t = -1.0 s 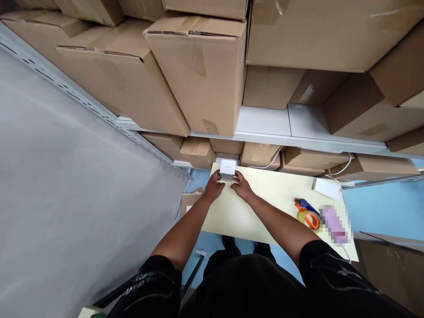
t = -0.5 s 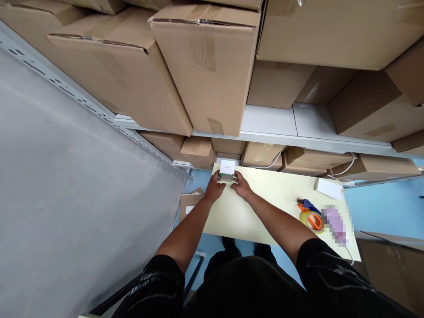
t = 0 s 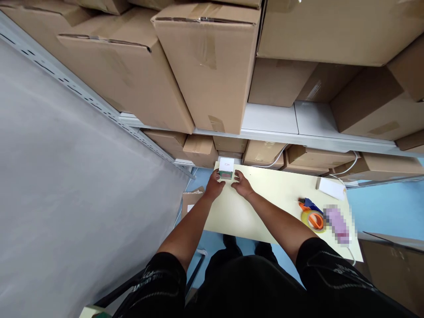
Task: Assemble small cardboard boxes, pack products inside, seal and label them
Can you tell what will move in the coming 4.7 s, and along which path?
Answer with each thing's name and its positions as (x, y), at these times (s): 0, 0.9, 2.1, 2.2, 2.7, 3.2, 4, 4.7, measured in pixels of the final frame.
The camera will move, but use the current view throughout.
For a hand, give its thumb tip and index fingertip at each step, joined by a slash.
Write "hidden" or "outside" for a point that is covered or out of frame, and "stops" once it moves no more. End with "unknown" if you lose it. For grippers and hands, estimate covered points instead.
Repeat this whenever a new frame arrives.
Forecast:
left hand: (224, 182)/(220, 170) (245, 228)/(242, 221) outside outside outside outside unknown
right hand: (232, 185)/(234, 170) (269, 227)/(264, 222) outside outside outside outside unknown

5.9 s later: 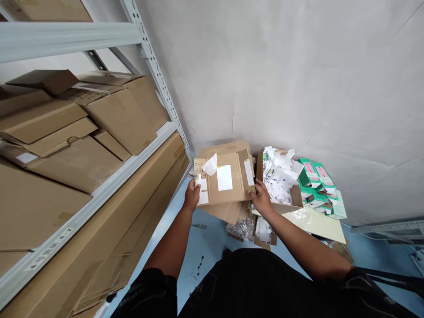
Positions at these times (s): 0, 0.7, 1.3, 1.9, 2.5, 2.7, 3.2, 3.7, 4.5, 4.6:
brown cardboard box with white labels: (224, 178) (234, 157) (369, 195) outside outside outside outside outside outside outside
left hand: (199, 184)/(198, 179) (207, 167)/(202, 160) (342, 199)/(324, 181) outside outside outside outside outside outside outside
right hand: (250, 191)/(249, 185) (270, 186)/(271, 177) outside/(411, 243) outside outside outside outside outside outside outside

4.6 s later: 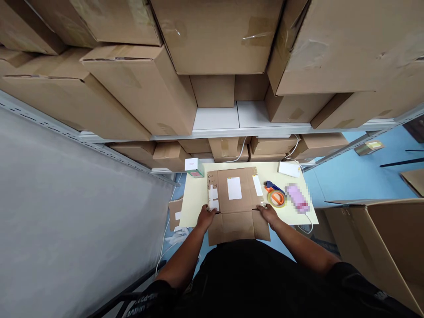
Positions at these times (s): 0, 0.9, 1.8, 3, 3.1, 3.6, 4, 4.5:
brown cardboard box with white labels: (236, 204) (239, 205) (244, 193) (232, 201) (233, 201) (232, 202) (236, 204) (240, 204)
left hand: (216, 208)/(210, 206) (212, 207)/(215, 209) (214, 196)/(216, 196) (257, 241)/(257, 226) (258, 241)/(258, 226) (233, 225)/(238, 210) (213, 216)/(212, 192) (228, 238)/(227, 205)
right hand: (257, 205)/(260, 205) (260, 204)/(261, 203) (272, 197)/(273, 190) (252, 212)/(251, 208) (251, 212)/(250, 209) (253, 211)/(251, 195) (257, 206)/(254, 185) (261, 205)/(259, 182)

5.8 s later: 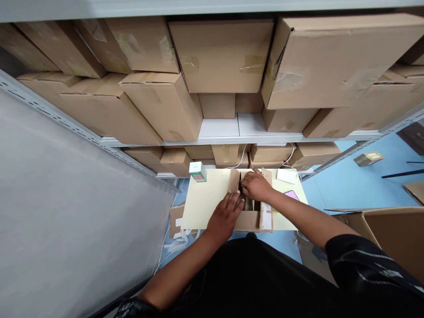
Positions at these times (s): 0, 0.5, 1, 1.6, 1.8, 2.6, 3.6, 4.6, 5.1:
brown cardboard box with white labels: (250, 203) (253, 204) (249, 204) (246, 201) (244, 203) (245, 205) (233, 203) (237, 204) (239, 204)
blue and orange tape dispenser: (274, 198) (274, 198) (274, 198) (274, 198) (274, 198) (274, 198) (274, 198) (272, 193) (283, 190)
left hand: (232, 215)/(242, 202) (235, 219)/(247, 205) (242, 223)/(247, 214) (233, 226)/(243, 210) (238, 230)/(242, 212) (230, 192)/(227, 182) (213, 204)/(213, 195) stops
right hand: (244, 189)/(243, 189) (263, 189)/(267, 178) (259, 208)/(262, 196) (257, 209)/(262, 200) (256, 217)/(258, 202) unknown

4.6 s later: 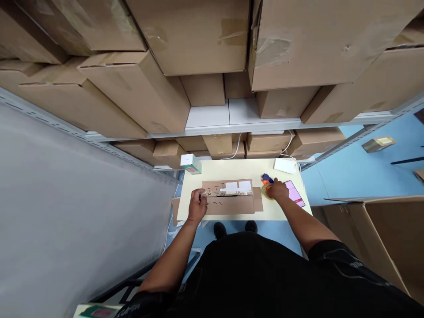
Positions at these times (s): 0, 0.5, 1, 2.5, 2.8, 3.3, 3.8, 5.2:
blue and orange tape dispenser: (268, 185) (278, 182) (244, 186) (222, 193) (220, 194) (218, 192) (223, 192) (230, 195)
left hand: (204, 195)/(205, 191) (205, 195)/(205, 191) (210, 193)/(212, 189) (212, 195)/(213, 194) (209, 195)/(211, 195) (210, 190)/(212, 193) (207, 191)/(208, 192) (218, 197)/(218, 193)
right hand: (272, 188)/(275, 182) (284, 183)/(284, 179) (252, 186)/(246, 175) (233, 199)/(225, 186) (229, 200)/(223, 187) (224, 201)/(221, 185) (229, 200)/(225, 185) (235, 203)/(230, 189)

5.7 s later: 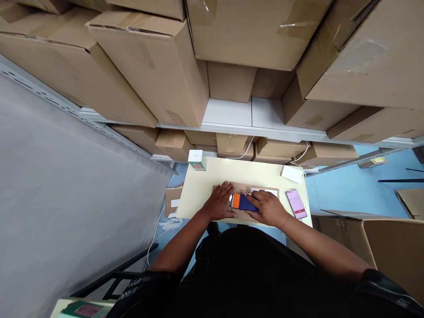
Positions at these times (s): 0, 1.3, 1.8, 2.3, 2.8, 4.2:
brown cardboard box with white labels: (246, 201) (254, 201) (259, 201) (262, 200) (263, 200) (260, 202)
blue and orange tape dispenser: (244, 202) (283, 205) (293, 205) (305, 206) (302, 204) (283, 203)
left hand: (235, 218)/(235, 188) (234, 211)/(233, 185) (234, 208)/(234, 186) stops
right hand: (248, 211)/(244, 195) (288, 215)/(281, 199) (301, 214)/(292, 199) (312, 216)/(302, 200) (307, 213)/(298, 200) (289, 214)/(286, 207)

